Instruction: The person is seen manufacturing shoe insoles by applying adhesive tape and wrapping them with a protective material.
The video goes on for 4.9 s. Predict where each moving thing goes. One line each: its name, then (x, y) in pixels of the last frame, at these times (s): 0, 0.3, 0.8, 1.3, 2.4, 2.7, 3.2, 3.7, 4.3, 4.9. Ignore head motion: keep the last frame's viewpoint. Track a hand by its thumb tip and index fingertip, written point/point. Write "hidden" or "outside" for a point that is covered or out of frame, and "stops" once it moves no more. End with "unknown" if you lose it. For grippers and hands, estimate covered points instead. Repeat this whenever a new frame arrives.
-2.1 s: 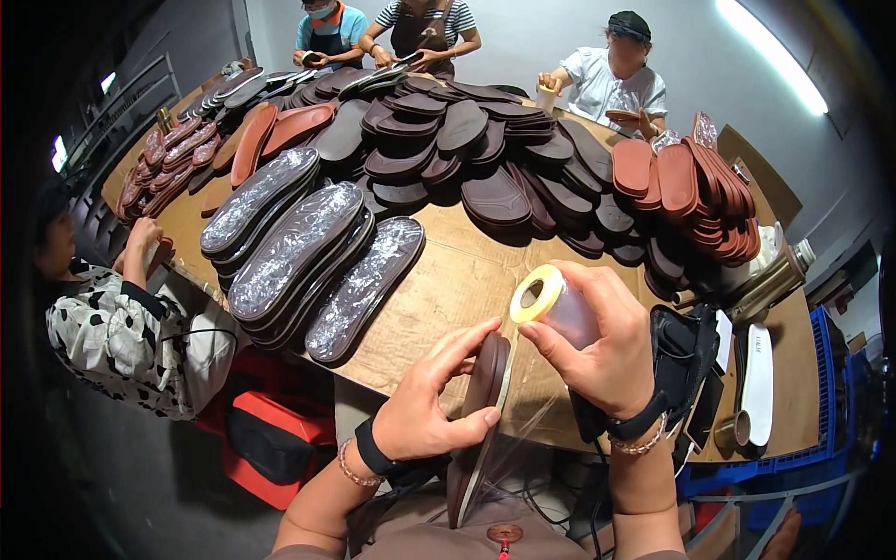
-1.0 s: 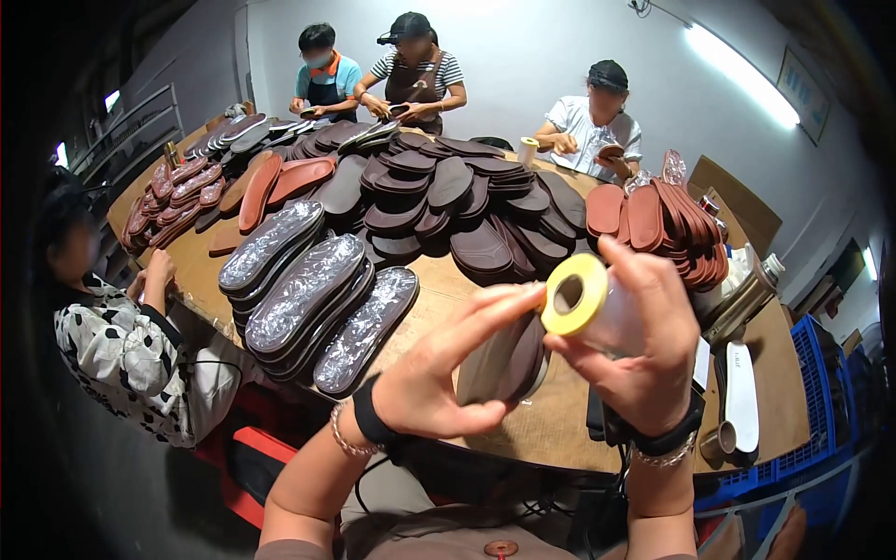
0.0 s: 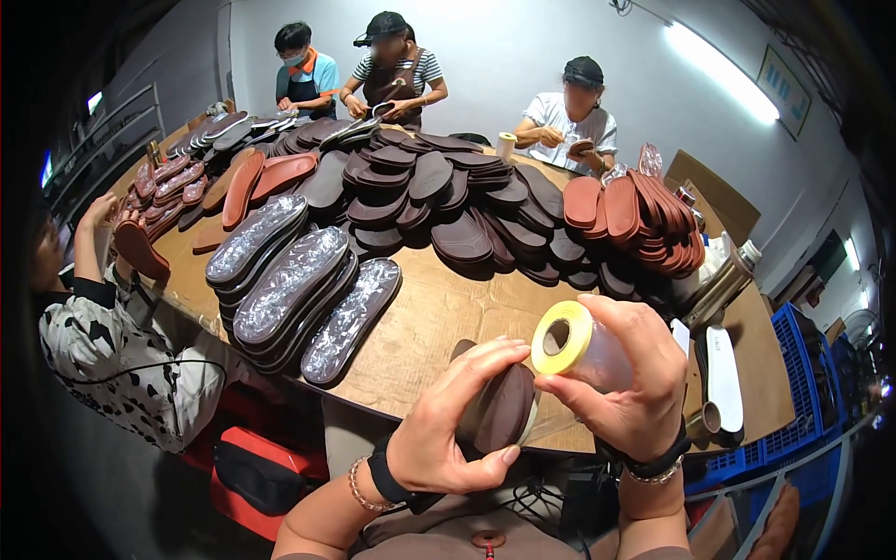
dark brown shoe sole: (504, 406) (498, 407) (497, 418) (488, 396) (487, 381) (487, 382) (478, 378) stops
roll of yellow-edged masking film: (582, 349) (571, 350) (566, 371) (540, 403) (555, 388) (551, 388) (526, 409) (523, 417) (523, 395) (508, 408)
left hand: (509, 451)/(521, 352) (508, 454)/(515, 355) (522, 463)/(516, 347) (503, 471)/(505, 375) (500, 467)/(509, 379) (499, 464)/(509, 379) (487, 452)/(490, 403) (477, 458)/(477, 418) (479, 455)/(483, 410) (476, 449)/(477, 419)
right hand: (539, 381)/(587, 302) (528, 386)/(570, 309) (522, 407)/(573, 328) (498, 437)/(548, 352) (534, 409)/(561, 355) (530, 411)/(558, 356) (502, 435)/(529, 368) (498, 459)/(517, 401) (499, 416)/(528, 372) (494, 427)/(512, 378)

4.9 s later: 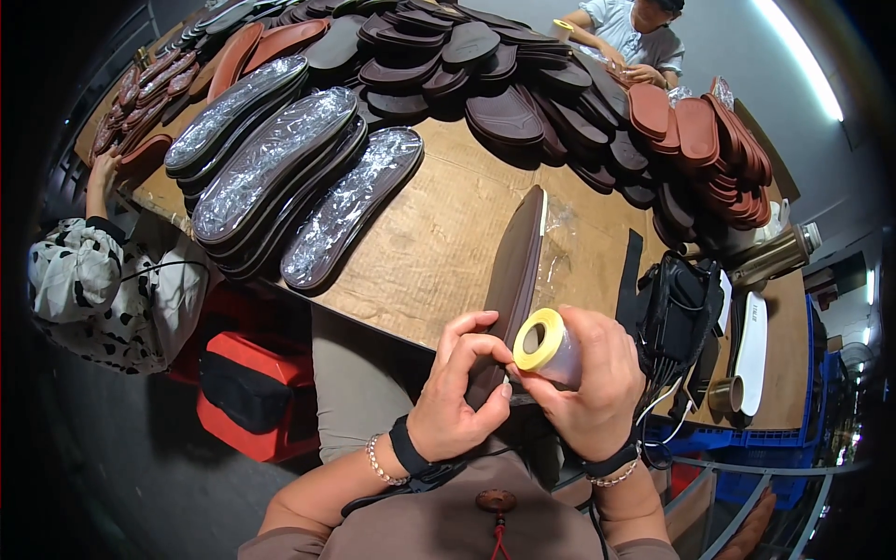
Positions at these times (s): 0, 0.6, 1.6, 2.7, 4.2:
roll of yellow-edged masking film: (552, 349) (552, 355) (567, 320) (576, 292) (582, 264)
left hand: (497, 389)/(505, 353) (512, 378)/(508, 284) (511, 384)/(504, 288) (517, 352)/(500, 268) (520, 329)/(505, 244)
right hand: (526, 368)/(567, 311) (532, 375)/(560, 307) (538, 341)/(581, 287) (542, 310)/(588, 265) (550, 281)/(594, 233)

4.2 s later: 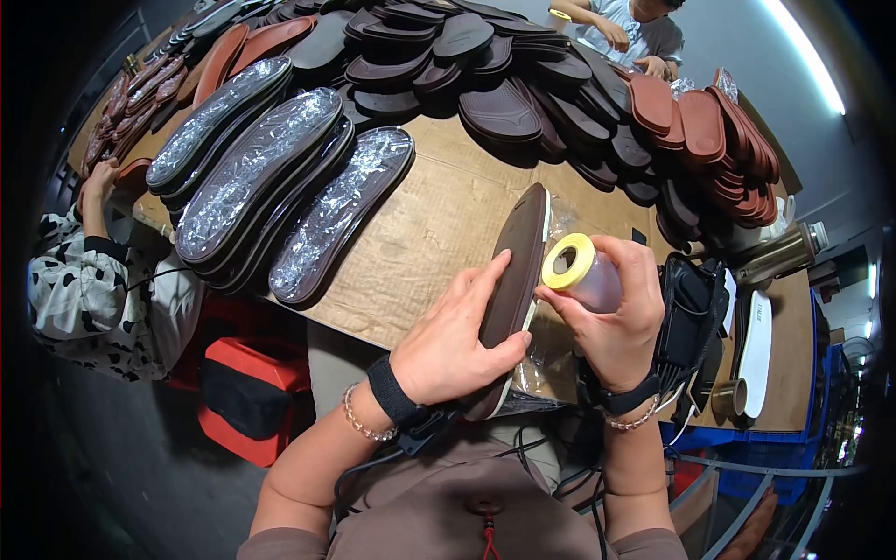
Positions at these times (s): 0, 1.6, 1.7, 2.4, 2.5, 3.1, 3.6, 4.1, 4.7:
roll of yellow-edged masking film: (582, 273) (581, 275) (580, 275) (572, 270) (572, 270) (581, 237) stops

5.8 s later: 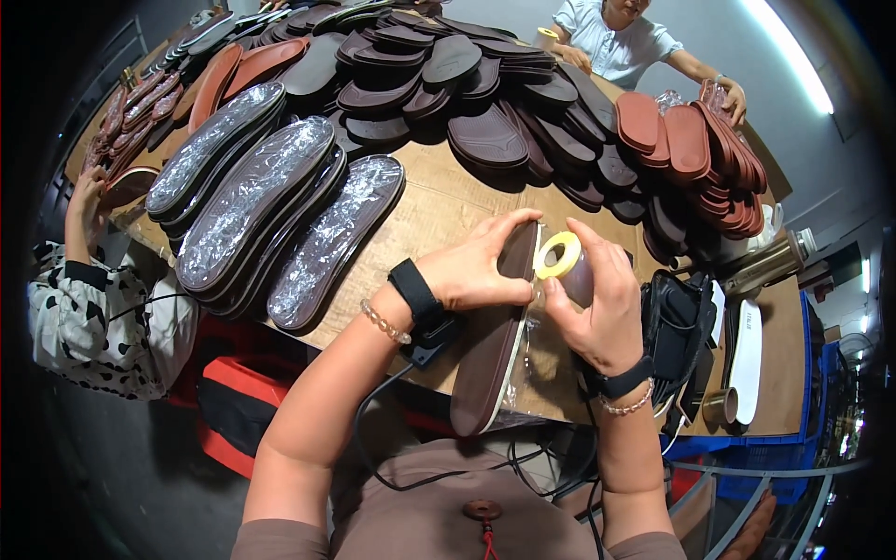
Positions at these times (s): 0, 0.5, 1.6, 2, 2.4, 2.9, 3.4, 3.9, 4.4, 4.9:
dark brown shoe sole: (497, 325) (486, 371) (482, 367) (482, 368) (484, 367) (490, 369) (495, 370) (518, 362) (512, 358) (507, 366)
roll of yellow-edged masking film: (566, 266) (579, 288) (568, 285) (572, 276) (569, 272) (564, 260) (581, 238) (658, 200) (632, 225) (632, 225)
left hand: (522, 296)/(530, 213) (514, 355)/(524, 250) (521, 318)/(523, 255) (520, 317)/(527, 252) (526, 303)/(525, 251) (522, 297)/(516, 244) (520, 300)/(510, 248) (520, 299)/(500, 242) (520, 309)/(493, 244) (520, 312)/(505, 250)
right hand: (547, 280)/(576, 224) (549, 314)/(585, 255) (537, 305)/(561, 246) (544, 294)/(567, 237) (543, 291)/(567, 233) (535, 267)/(572, 220) (555, 217)/(579, 215) (645, 183)/(669, 173) (580, 234)/(578, 211) (545, 294)/(538, 281)

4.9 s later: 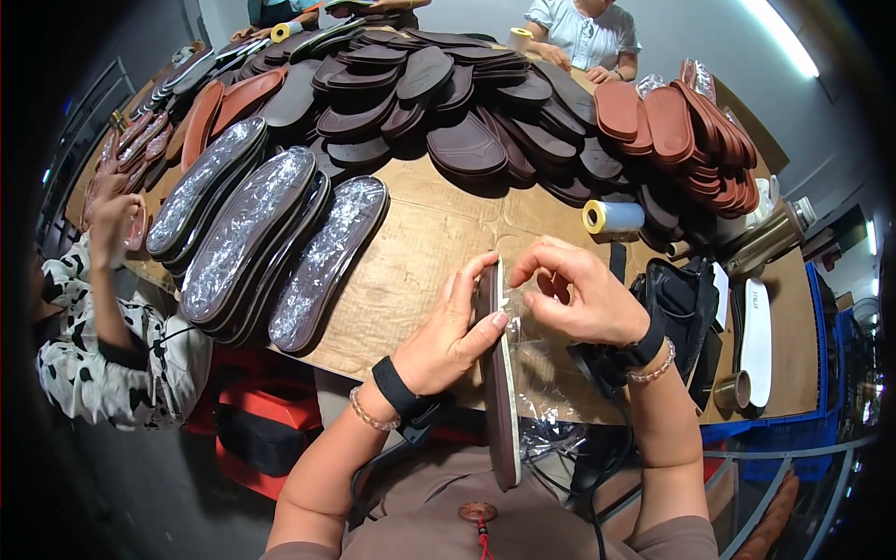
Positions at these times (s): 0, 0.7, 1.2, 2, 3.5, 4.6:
left hand: (506, 318)/(490, 257) (511, 321)/(499, 263) (508, 324)/(498, 258) (497, 327)/(492, 297) (493, 321)/(484, 307) (506, 343)/(492, 280)
right hand: (529, 297)/(521, 284) (528, 301)/(534, 299) (532, 290)/(528, 283) (524, 318)/(527, 309) (517, 296)/(518, 284) (511, 299)/(517, 291)

